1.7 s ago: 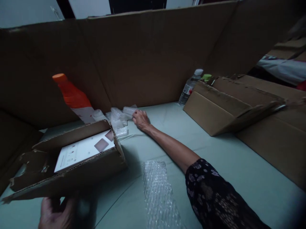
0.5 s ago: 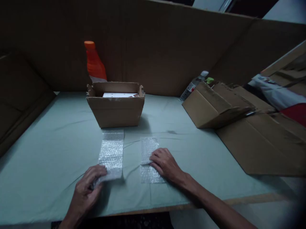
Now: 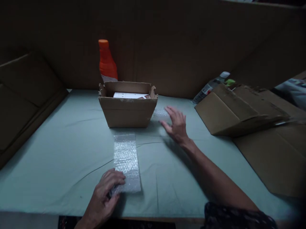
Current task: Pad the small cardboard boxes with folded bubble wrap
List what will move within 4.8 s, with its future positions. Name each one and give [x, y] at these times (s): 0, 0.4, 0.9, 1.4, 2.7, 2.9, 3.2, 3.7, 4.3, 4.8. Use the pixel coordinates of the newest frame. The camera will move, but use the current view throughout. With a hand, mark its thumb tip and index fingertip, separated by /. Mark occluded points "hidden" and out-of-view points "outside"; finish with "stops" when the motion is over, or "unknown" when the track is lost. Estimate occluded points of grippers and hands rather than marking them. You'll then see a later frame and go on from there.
small cardboard box with white carton: [128, 105] [128, 105] [128, 105] [128, 105] [128, 105] [128, 105] [131, 108] [118, 128] [115, 129] [115, 129]
long bubble wrap sheet: [127, 162] [130, 161] [129, 159] [129, 160] [142, 166] [148, 163] [156, 147] [110, 116] [98, 116] [96, 121]
small bubble wrap sheet: [162, 115] [161, 124] stops
left hand: [116, 186]/[123, 183] [122, 179]/[122, 161] [118, 190]/[123, 179] [121, 180]/[122, 170] [113, 146]/[112, 134] [110, 108]/[112, 96] [112, 112]/[115, 113] [93, 145]/[95, 142] [85, 147]/[74, 137] [87, 138]/[83, 126]
right hand: [160, 120]/[162, 109] [146, 178]/[142, 165] [131, 185]/[127, 184] [131, 185]/[128, 179] [147, 168]/[144, 167] [154, 162]/[150, 160] [166, 149]/[160, 145] [109, 109]/[109, 114] [87, 112]/[80, 112] [88, 117]/[87, 116]

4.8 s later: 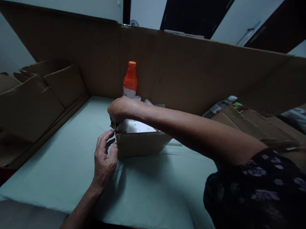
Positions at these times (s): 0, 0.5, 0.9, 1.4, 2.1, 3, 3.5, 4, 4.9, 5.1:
small cardboard box with white carton: [141, 138] [141, 138] [142, 137] [143, 131] [148, 134] [95, 101] [91, 95] [88, 97] stops
long bubble wrap sheet: [121, 128] [122, 128] [122, 127] [122, 129] [124, 134] hidden hidden hidden hidden hidden
left hand: [116, 143]/[114, 132] [118, 143]/[113, 130] [122, 142]/[109, 125] [124, 142]/[114, 129] [130, 150]/[122, 139] [101, 121]/[90, 111] [94, 115]/[90, 110] [97, 123]/[95, 118] [191, 216]/[198, 208] [188, 222]/[196, 218]

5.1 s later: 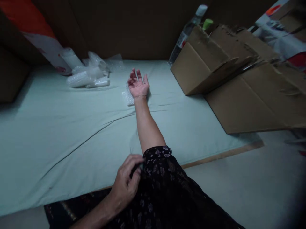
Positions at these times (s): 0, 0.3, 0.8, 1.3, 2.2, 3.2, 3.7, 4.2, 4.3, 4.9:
small cardboard box with red snack packets: [203, 64] [203, 64] [203, 64] [203, 64] [203, 64] [203, 64] [203, 64] [202, 67] [200, 66] [176, 95]
left hand: [139, 167]/[147, 161] [142, 164]/[149, 161] [157, 194]/[164, 188] [147, 168]/[150, 152] [148, 171]/[154, 166] [144, 162]/[148, 152] [156, 174]/[157, 173] [136, 172]/[133, 176] [137, 172]/[134, 176] [112, 167]/[110, 162]
right hand: [144, 75]/[137, 70] [143, 76]/[137, 71] [143, 77]/[139, 73] [144, 78]/[139, 73] [144, 78]/[139, 74] [143, 77]/[137, 73] [155, 66]/[149, 62] [199, 55]/[211, 46] [206, 49]/[220, 39] [201, 95]/[202, 100]

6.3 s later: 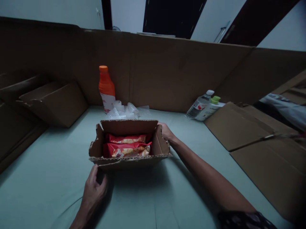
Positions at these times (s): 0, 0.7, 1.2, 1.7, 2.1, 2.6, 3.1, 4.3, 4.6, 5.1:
small bubble wrap sheet: hidden [136, 117] [173, 165] [172, 173] [169, 161] [146, 199] [144, 194] [141, 203] [142, 215] [142, 212]
small cardboard box with red snack packets: [129, 146] [130, 149] [126, 148] [129, 130] stops
left hand: [108, 171]/[104, 165] [108, 172]/[106, 168] [106, 173]/[100, 162] [115, 149]/[110, 139] [110, 177]/[104, 163] outside/[142, 217] [132, 209]/[133, 190] [131, 199]/[133, 184] [131, 211]/[137, 189] [121, 147]/[126, 136]
right hand: [149, 126]/[146, 129] [145, 126]/[144, 126] [182, 175]/[177, 161] [150, 145]/[148, 135] [173, 193]/[168, 177] [151, 228]/[144, 228] outside/[145, 219] [145, 202]/[145, 189] [144, 217]/[145, 208] [149, 215]/[147, 211]

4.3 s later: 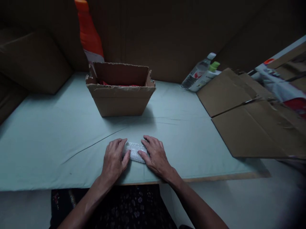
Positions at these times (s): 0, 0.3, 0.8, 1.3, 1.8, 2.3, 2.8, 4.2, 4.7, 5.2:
small bubble wrap sheet: [135, 152] [135, 159] [136, 158] [173, 97] [127, 98] [132, 93] [147, 84] hidden hidden hidden
small cardboard box with red snack packets: [121, 90] [121, 90] [121, 90] [124, 89] [123, 90] [122, 88] [146, 81] hidden hidden hidden
left hand: [127, 150]/[128, 140] [127, 157]/[132, 143] [115, 105]/[119, 91] [111, 108]/[116, 104] [114, 107]/[118, 105] [100, 111]/[86, 90] [125, 103]/[115, 87] unknown
right hand: [139, 151]/[139, 144] [138, 160]/[138, 155] [141, 159]/[140, 157] [177, 102]/[178, 96] [136, 95]/[136, 99] [164, 80]/[160, 81] [157, 99]/[159, 96] [54, 125]/[50, 118] [100, 144]/[97, 138] [247, 80]/[241, 82]

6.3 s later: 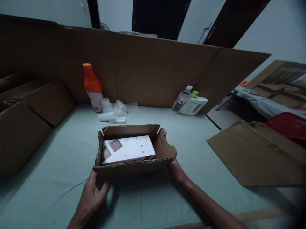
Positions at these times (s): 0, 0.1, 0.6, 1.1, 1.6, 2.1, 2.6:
small cardboard box with white carton: [134, 153] [133, 149] [104, 134] [111, 141] [100, 138] [103, 130] [112, 110]
curled piece of bubble wrap: [106, 104] [106, 104] [106, 104] [107, 104] [146, 132] stops
left hand: [108, 176]/[105, 168] [108, 172]/[105, 165] [90, 159]/[86, 152] [93, 161]/[89, 159] [90, 158]/[86, 154] [92, 153]/[87, 148] [102, 127]/[98, 123]
right hand: [164, 153]/[154, 150] [162, 151]/[151, 147] [135, 135]/[132, 137] [108, 101]/[106, 98] [152, 140]/[149, 135] [133, 149]/[130, 135] [131, 123]/[130, 117]

